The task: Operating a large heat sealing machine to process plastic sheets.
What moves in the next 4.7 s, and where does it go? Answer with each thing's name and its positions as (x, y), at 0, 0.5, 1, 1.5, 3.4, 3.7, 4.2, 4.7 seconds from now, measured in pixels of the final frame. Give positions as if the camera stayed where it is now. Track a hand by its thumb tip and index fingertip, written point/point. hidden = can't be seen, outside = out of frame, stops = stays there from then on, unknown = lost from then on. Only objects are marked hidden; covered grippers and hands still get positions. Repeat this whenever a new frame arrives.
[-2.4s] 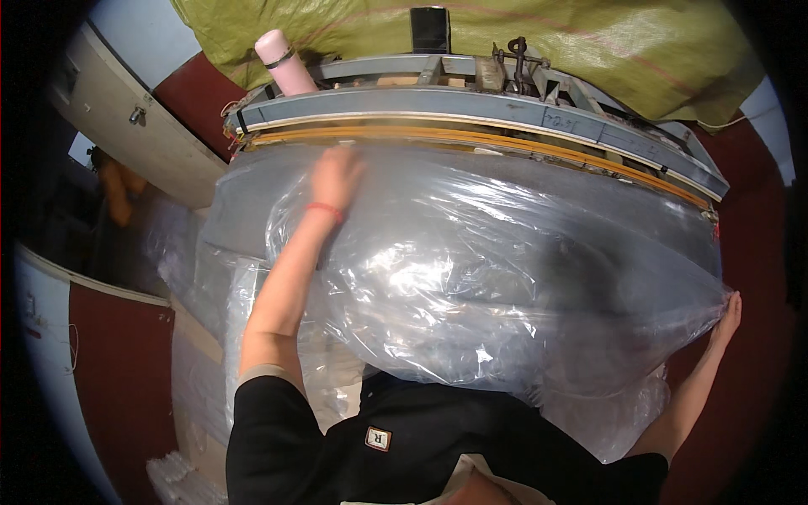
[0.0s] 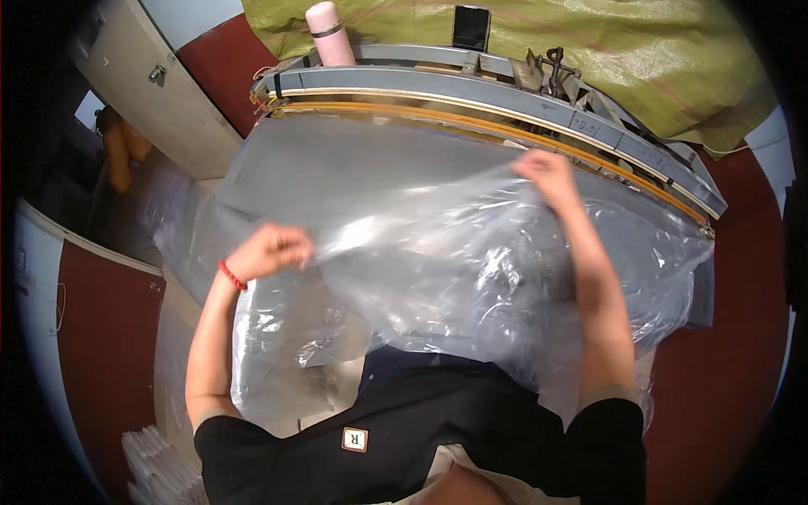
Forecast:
large clear plastic sheet: (486, 271) (470, 329) (433, 315) (450, 265) (462, 278) (472, 283) (469, 282) (518, 257)
left hand: (308, 257)/(308, 259) (279, 203)/(283, 204) (180, 258)/(179, 253) (271, 157)/(261, 145) (182, 115)/(180, 92) (312, 215)/(309, 182) (334, 161)/(326, 163) (292, 117)/(296, 128)
right hand: (522, 169)/(524, 169) (726, 304)/(725, 314) (721, 288)/(721, 295) (712, 294)/(714, 303) (714, 285)/(717, 292) (711, 281)/(713, 288) (729, 305)/(727, 305) (722, 258)/(718, 263)

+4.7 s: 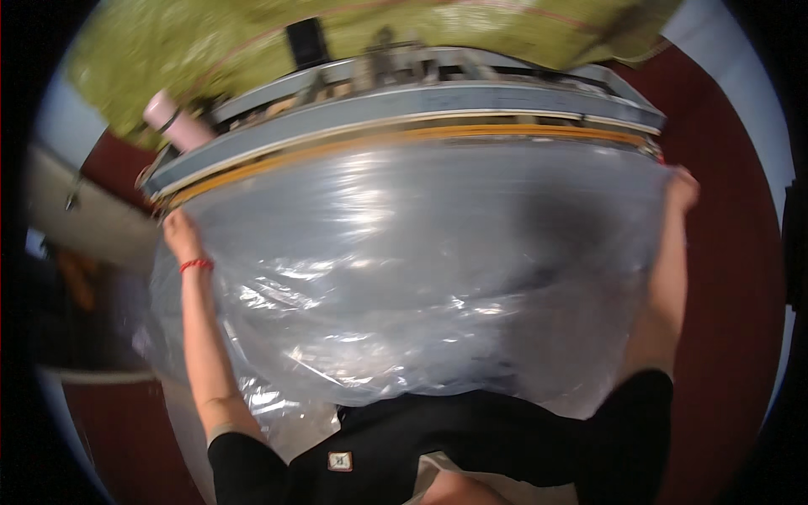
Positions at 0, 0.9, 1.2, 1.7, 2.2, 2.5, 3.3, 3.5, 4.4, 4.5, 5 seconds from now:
large clear plastic sheet: (429, 271) (431, 248) (401, 269) (352, 327) (407, 331) (378, 297) (490, 313) (524, 322) (436, 294) (429, 295) (419, 293)
left hand: (179, 210)/(186, 219) (175, 204)/(179, 202) (185, 222)/(186, 218) (174, 297)/(171, 291) (218, 371)/(217, 361) (129, 256)/(126, 249) (565, 269)/(575, 251) (641, 242)/(640, 239) (198, 289)/(186, 248) (220, 275)/(203, 243) (274, 252)/(263, 224)
right hand: (680, 170)/(679, 177) (654, 130)/(649, 135) (688, 175)/(688, 173) (270, 228)/(268, 202) (656, 177)/(656, 179) (688, 205)/(687, 212) (684, 214)/(684, 216) (676, 205)/(679, 212) stops

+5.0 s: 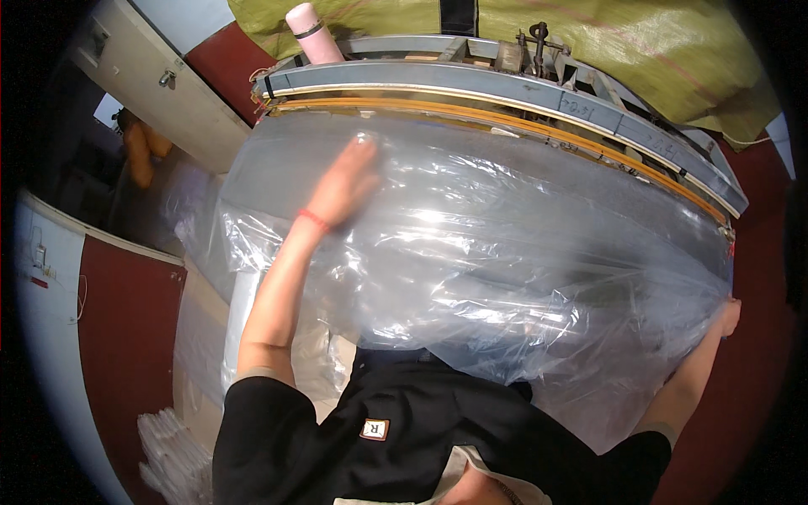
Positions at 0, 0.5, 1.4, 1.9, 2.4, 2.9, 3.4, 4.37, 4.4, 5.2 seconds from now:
large clear plastic sheet: (486, 271) (496, 274) (529, 234) (525, 236) (485, 253) (438, 273) (446, 253) (546, 296) (548, 296) (467, 318)
left hand: (373, 179)/(373, 151) (357, 148)/(350, 141) (306, 104)/(308, 111) (303, 108)/(304, 127) (407, 125)/(410, 130) (388, 147)/(380, 139) (284, 222)/(283, 214) (619, 357)/(627, 339) (626, 372)/(635, 348) (196, 228)/(204, 209)
right hand: (732, 294)/(733, 300) (743, 309)/(740, 311) (723, 220)/(724, 227) (731, 233)/(732, 234) (705, 176)/(707, 165) (407, 158)/(398, 152) (697, 220)/(694, 216) (730, 283)/(728, 289) stops

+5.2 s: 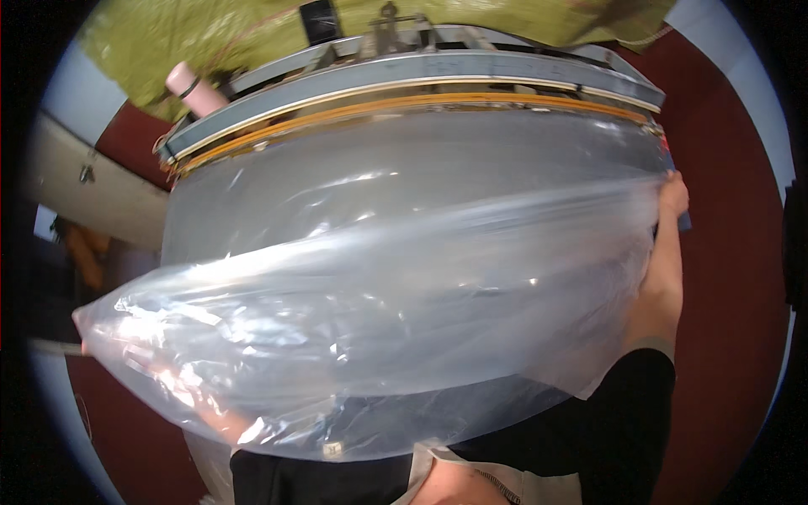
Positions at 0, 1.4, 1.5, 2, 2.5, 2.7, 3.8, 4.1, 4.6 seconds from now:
large clear plastic sheet: (398, 303) (410, 261) (412, 261) (423, 259) (442, 211) (443, 202) (384, 248) (429, 259) (413, 274)
left hand: (142, 311)/(142, 292) (279, 179)/(274, 182) (283, 179)/(276, 176) (275, 181)/(273, 175) (216, 152)/(219, 154) (219, 152)/(218, 155) (208, 221)/(194, 206) (222, 241)/(214, 221) (318, 324)/(316, 304)
right hand: (671, 171)/(674, 174) (681, 175)/(681, 178) (693, 182)/(686, 182) (715, 200)/(713, 194) (628, 111)/(627, 113) (631, 114)/(636, 120) (473, 132)/(479, 132) (622, 159)/(625, 164) (638, 165)/(641, 170)

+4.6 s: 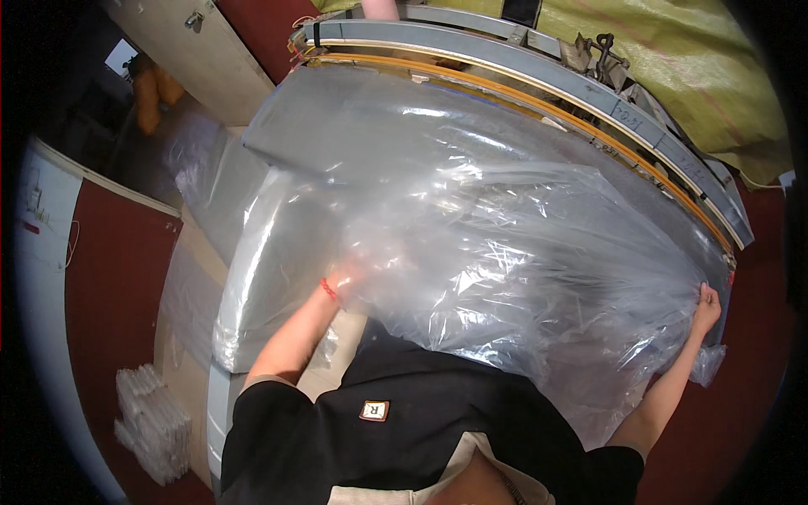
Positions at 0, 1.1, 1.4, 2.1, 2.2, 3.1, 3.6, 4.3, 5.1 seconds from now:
large clear plastic sheet: (499, 271) (494, 244) (503, 246) (528, 236) (526, 227) (532, 225) (507, 241) (518, 262) (502, 216)
left hand: (389, 272)/(396, 252) (364, 129)/(362, 122) (392, 88)/(385, 85) (370, 57)/(371, 61) (360, 62)/(360, 68) (359, 69)/(352, 71) (433, 109)/(442, 107) (362, 265)/(365, 264) (325, 107)/(318, 87)
right hand: (705, 285)/(705, 290) (704, 300)/(702, 304) (706, 303)/(704, 307) (722, 266)/(722, 269) (711, 236)/(708, 238) (716, 231)/(715, 237) (697, 249)/(699, 245) (722, 147)/(716, 139) (721, 308)/(722, 312)

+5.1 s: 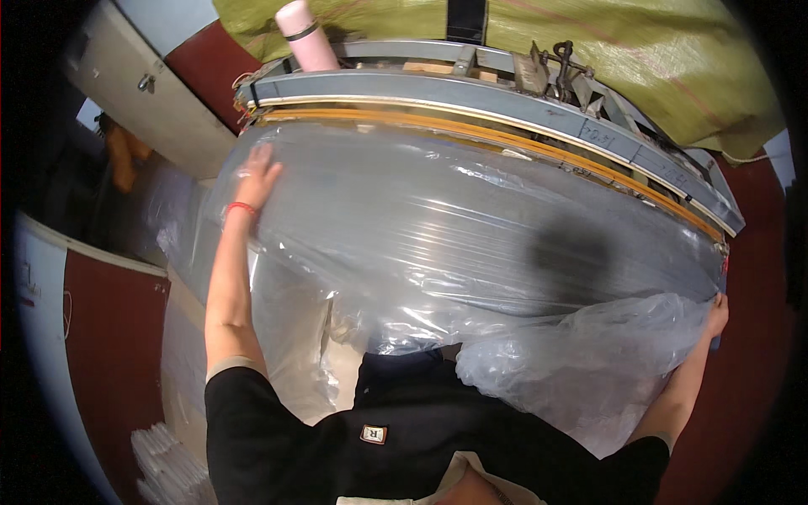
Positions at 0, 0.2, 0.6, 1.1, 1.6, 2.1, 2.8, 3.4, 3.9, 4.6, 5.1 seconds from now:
large clear plastic sheet: (473, 259) (478, 262) (536, 302) (571, 345) (544, 332) (491, 302) (486, 287) (500, 306) (523, 272) (525, 261) (464, 263)
left hand: (278, 168)/(268, 146) (249, 152)/(238, 149) (554, 331)/(564, 278) (581, 362)/(583, 345) (340, 307)/(378, 281) (153, 139)/(151, 112) (393, 216)/(401, 185) (385, 179)/(389, 171) (316, 120)/(319, 126) (312, 110)/(311, 113) (258, 154)/(252, 154)
right hand: (720, 292)/(721, 295) (722, 297)/(725, 297) (718, 290)/(716, 297) (717, 284)/(715, 289) (716, 279)/(715, 283) (724, 291)/(723, 293) (722, 294)/(721, 295) (741, 324)/(739, 322) (707, 232)/(704, 236) (722, 227)/(722, 228) (563, 187)/(568, 187)

